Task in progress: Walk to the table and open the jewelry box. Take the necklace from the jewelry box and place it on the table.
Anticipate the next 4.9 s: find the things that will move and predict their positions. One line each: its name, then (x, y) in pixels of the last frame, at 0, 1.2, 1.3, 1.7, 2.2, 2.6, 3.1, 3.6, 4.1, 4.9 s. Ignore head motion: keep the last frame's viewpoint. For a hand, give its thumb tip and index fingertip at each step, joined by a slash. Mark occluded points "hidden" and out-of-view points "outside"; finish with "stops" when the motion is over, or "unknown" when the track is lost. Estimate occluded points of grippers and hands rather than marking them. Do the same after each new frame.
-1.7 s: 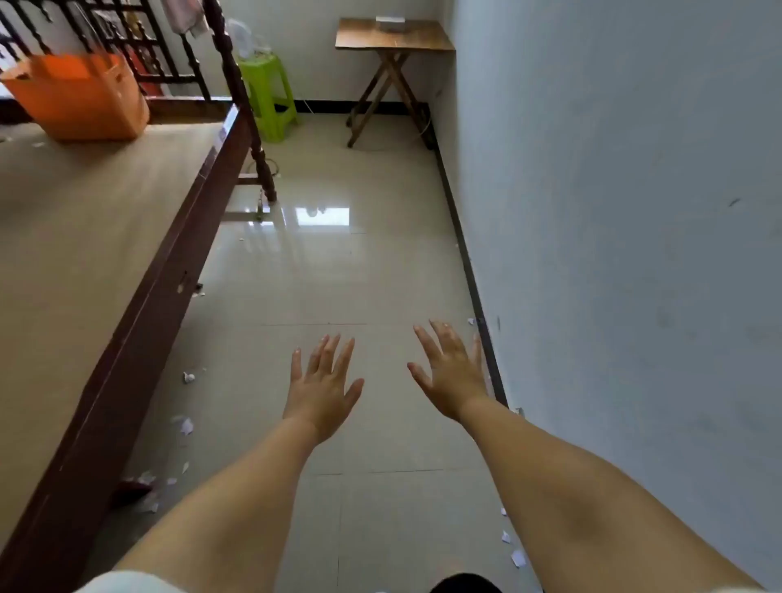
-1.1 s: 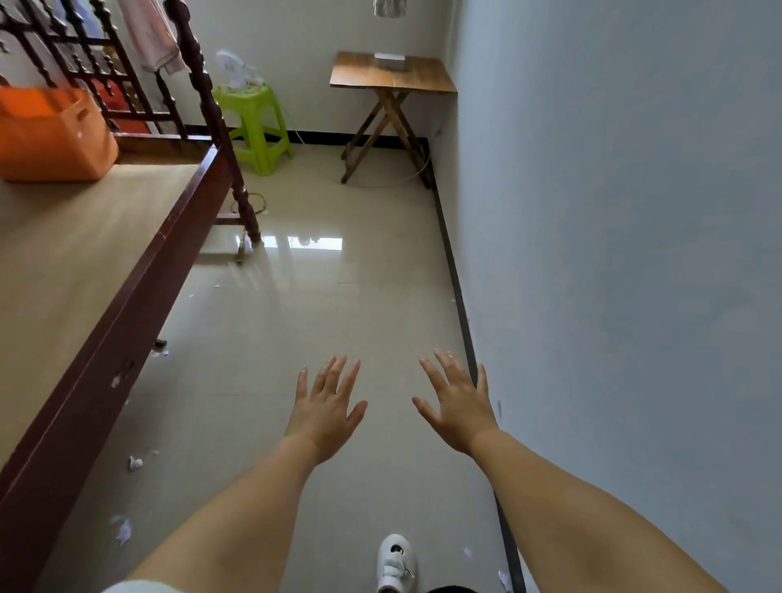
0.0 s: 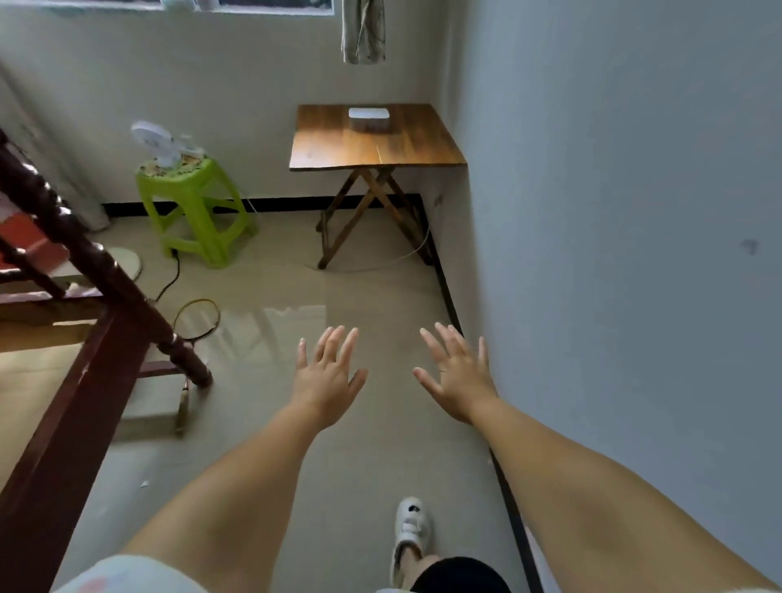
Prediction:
left hand: (365, 362)/(352, 323) (349, 130)/(343, 117) (352, 119)/(345, 107) (353, 108)/(345, 101) (353, 100)/(345, 101) (348, 105)/(355, 105) (349, 105)/(352, 110) (351, 118)/(350, 116) stops
right hand: (418, 365)/(424, 326) (391, 129)/(394, 118) (390, 120)/(394, 109) (385, 104)/(387, 96) (373, 105)/(374, 98) (369, 125)/(366, 116) (372, 105)/(372, 101) (384, 105)/(383, 108) (369, 97)/(367, 98) (359, 120)/(358, 126)

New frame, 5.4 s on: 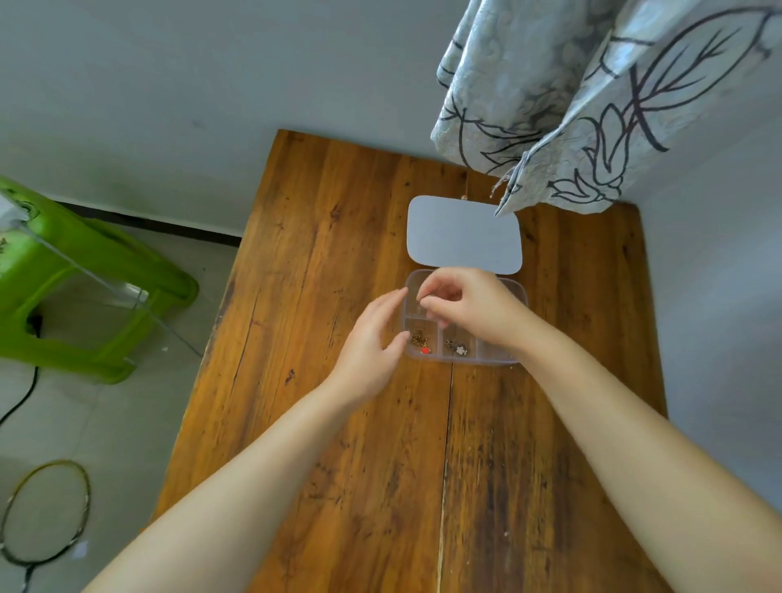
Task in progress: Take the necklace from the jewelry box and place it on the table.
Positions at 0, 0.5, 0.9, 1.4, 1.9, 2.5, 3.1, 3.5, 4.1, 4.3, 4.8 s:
silver necklace with round white pendant: (426, 313) (383, 392) (333, 439) (328, 451) (337, 456) stops
silver necklace with openwork pendant: (457, 311) (457, 311) (457, 311) (457, 311) (457, 311) (464, 316) (474, 323) (444, 372) (400, 443) (398, 440) (383, 453)
left hand: (407, 327)/(408, 286) (361, 369)/(352, 398) (331, 376)/(307, 396) (342, 383)/(337, 372) (416, 366)/(408, 336) (411, 348)/(401, 337) (469, 345)/(473, 321) (416, 343)/(401, 373) (402, 389)/(378, 387) (393, 378)/(372, 379) (395, 386)/(388, 372)
right hand: (423, 297)/(416, 299) (418, 400)/(405, 387) (351, 493)/(347, 492) (325, 508)/(321, 521) (447, 383)/(435, 384) (448, 301)/(451, 296) (481, 301)/(474, 307) (483, 403)/(479, 400) (408, 498)/(401, 495) (410, 505)/(405, 500) (383, 521)/(378, 524)

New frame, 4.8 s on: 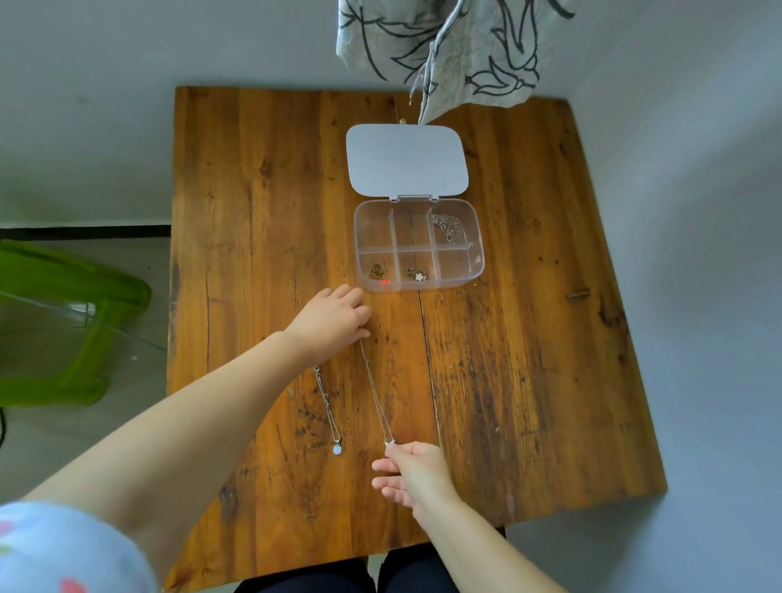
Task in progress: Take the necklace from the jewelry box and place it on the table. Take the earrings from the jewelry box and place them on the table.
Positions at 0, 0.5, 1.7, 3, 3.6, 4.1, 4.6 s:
silver necklace with white clover pendant: (446, 226) (446, 226) (460, 225) (451, 372) (445, 383) stops
left hand: (369, 327)/(360, 316) (368, 294)/(364, 269) (401, 270)/(394, 248) (449, 290)/(430, 306) (402, 320)/(418, 302) (366, 287)/(368, 268) (363, 276)/(361, 263)
right hand: (386, 447)/(383, 451) (464, 308)/(456, 312) (469, 218)/(455, 225) (463, 444)/(459, 440) (460, 447)/(459, 452) (428, 268)/(413, 268) (390, 274)/(382, 276)

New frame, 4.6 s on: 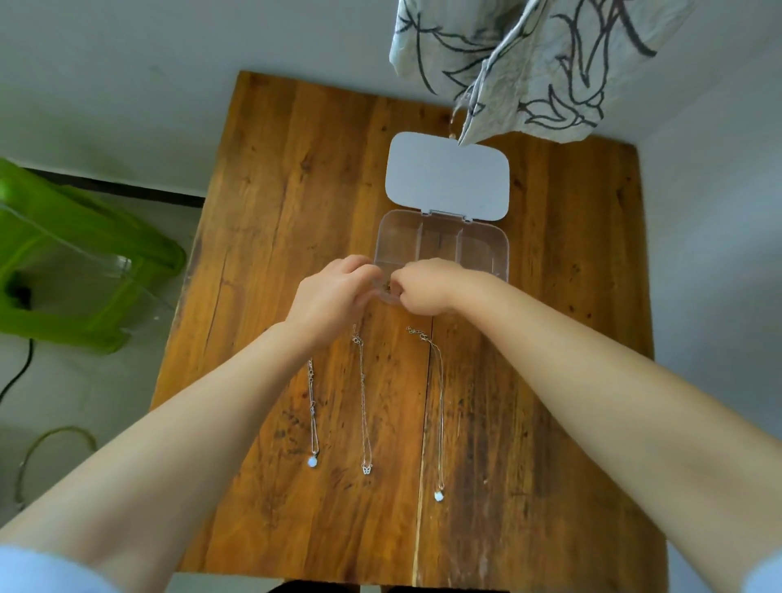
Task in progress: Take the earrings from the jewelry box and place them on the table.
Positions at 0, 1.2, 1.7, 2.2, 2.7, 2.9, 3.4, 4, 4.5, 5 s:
gold necklace with red flower pendant: hidden hidden (423, 285) (532, 356) (501, 437) (500, 441) (501, 448) stops
left hand: (376, 288)/(378, 275) (373, 287)/(376, 275) (370, 281)/(390, 255) (505, 314)/(471, 343) (513, 375)/(493, 370) (512, 378)/(508, 362) (453, 340)/(462, 319) (389, 298)/(387, 297) stops
right hand: (405, 292)/(398, 293) (404, 299)/(404, 296) (424, 267)/(415, 266) (584, 392)/(572, 379) (499, 495)/(496, 494) (502, 493)/(501, 498) (522, 471)/(520, 489) (448, 287)/(425, 283) (447, 304)/(439, 301) (442, 303)/(436, 303)

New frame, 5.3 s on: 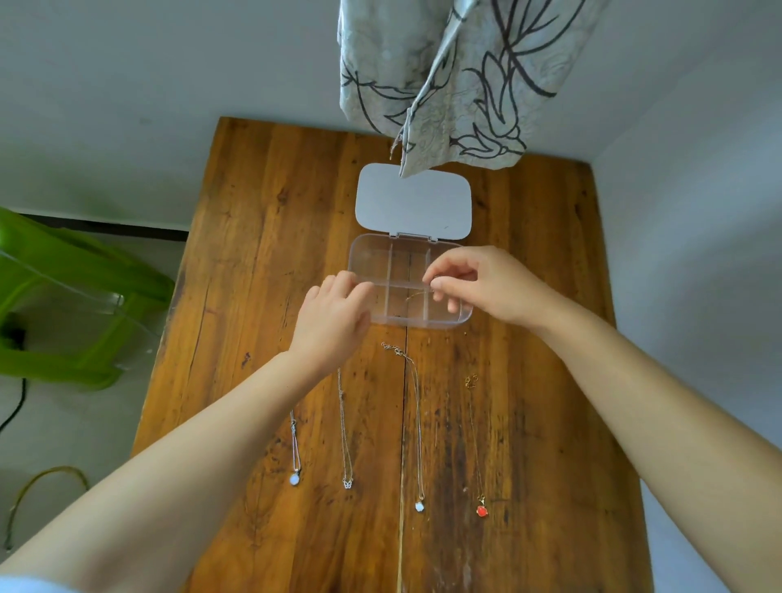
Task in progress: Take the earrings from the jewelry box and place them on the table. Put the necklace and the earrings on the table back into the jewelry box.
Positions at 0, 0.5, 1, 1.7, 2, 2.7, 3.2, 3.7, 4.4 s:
silver necklace with round white pendant: (293, 432) (293, 432) (293, 432) (293, 432) (293, 432) (293, 432) (326, 365) (372, 247) (371, 270)
gold necklace with small white flower pendant: (431, 295) (566, 328) (566, 420) (545, 449) (544, 509) stops
left hand: (357, 312)/(364, 297) (528, 317)/(509, 346) (568, 354)/(544, 358) (548, 371)/(551, 346) (484, 371)/(476, 361) (296, 457)/(290, 446) (306, 385)/(299, 393) (359, 247)/(365, 246) (344, 358)/(337, 364)
right hand: (433, 279)/(422, 283) (604, 329)/(593, 337) (560, 483)/(554, 483) (561, 495)/(552, 508) (575, 445)/(562, 445) (293, 379)/(280, 374) (342, 342)/(338, 351) (392, 225)/(388, 222) (366, 302)/(356, 306)

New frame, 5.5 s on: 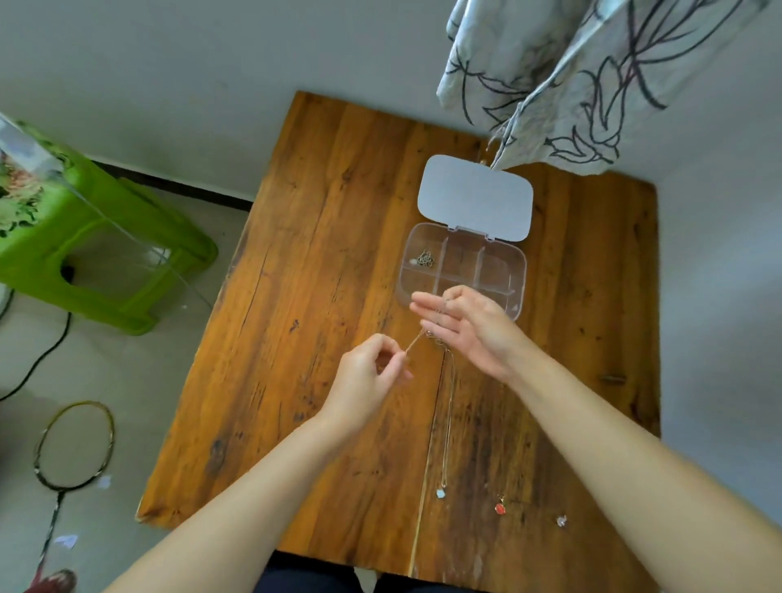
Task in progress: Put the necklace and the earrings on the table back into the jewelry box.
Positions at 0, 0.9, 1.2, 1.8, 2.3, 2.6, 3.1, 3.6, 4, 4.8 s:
silver necklace with openwork pendant: (414, 340) (461, 270) stops
gold necklace with red flower pendant: (503, 452) (503, 452) (503, 452) (502, 467) (504, 448) (491, 358) (423, 287) (421, 292) stops
gold necklace with small white flower pendant: (561, 520) (561, 520) (561, 520) (561, 520) (561, 520) (561, 520) (561, 520) (561, 520) (561, 520) (597, 484)
left hand: (403, 352)/(403, 359) (451, 259)/(458, 258) (515, 396)/(517, 393) (505, 430)/(513, 423) (530, 428)/(533, 435) (464, 355)/(469, 364) (411, 274)/(417, 280) (445, 306)/(442, 309) (554, 443)/(585, 438) (585, 486)/(578, 487)
right hand: (437, 304)/(442, 306) (499, 256)/(490, 246) (532, 413)/(521, 410) (504, 501)/(507, 491) (502, 448)/(497, 438) (545, 365)/(530, 359) (437, 278)/(426, 280) (541, 309)/(528, 304) (557, 506)/(563, 507) (625, 488)/(615, 484)

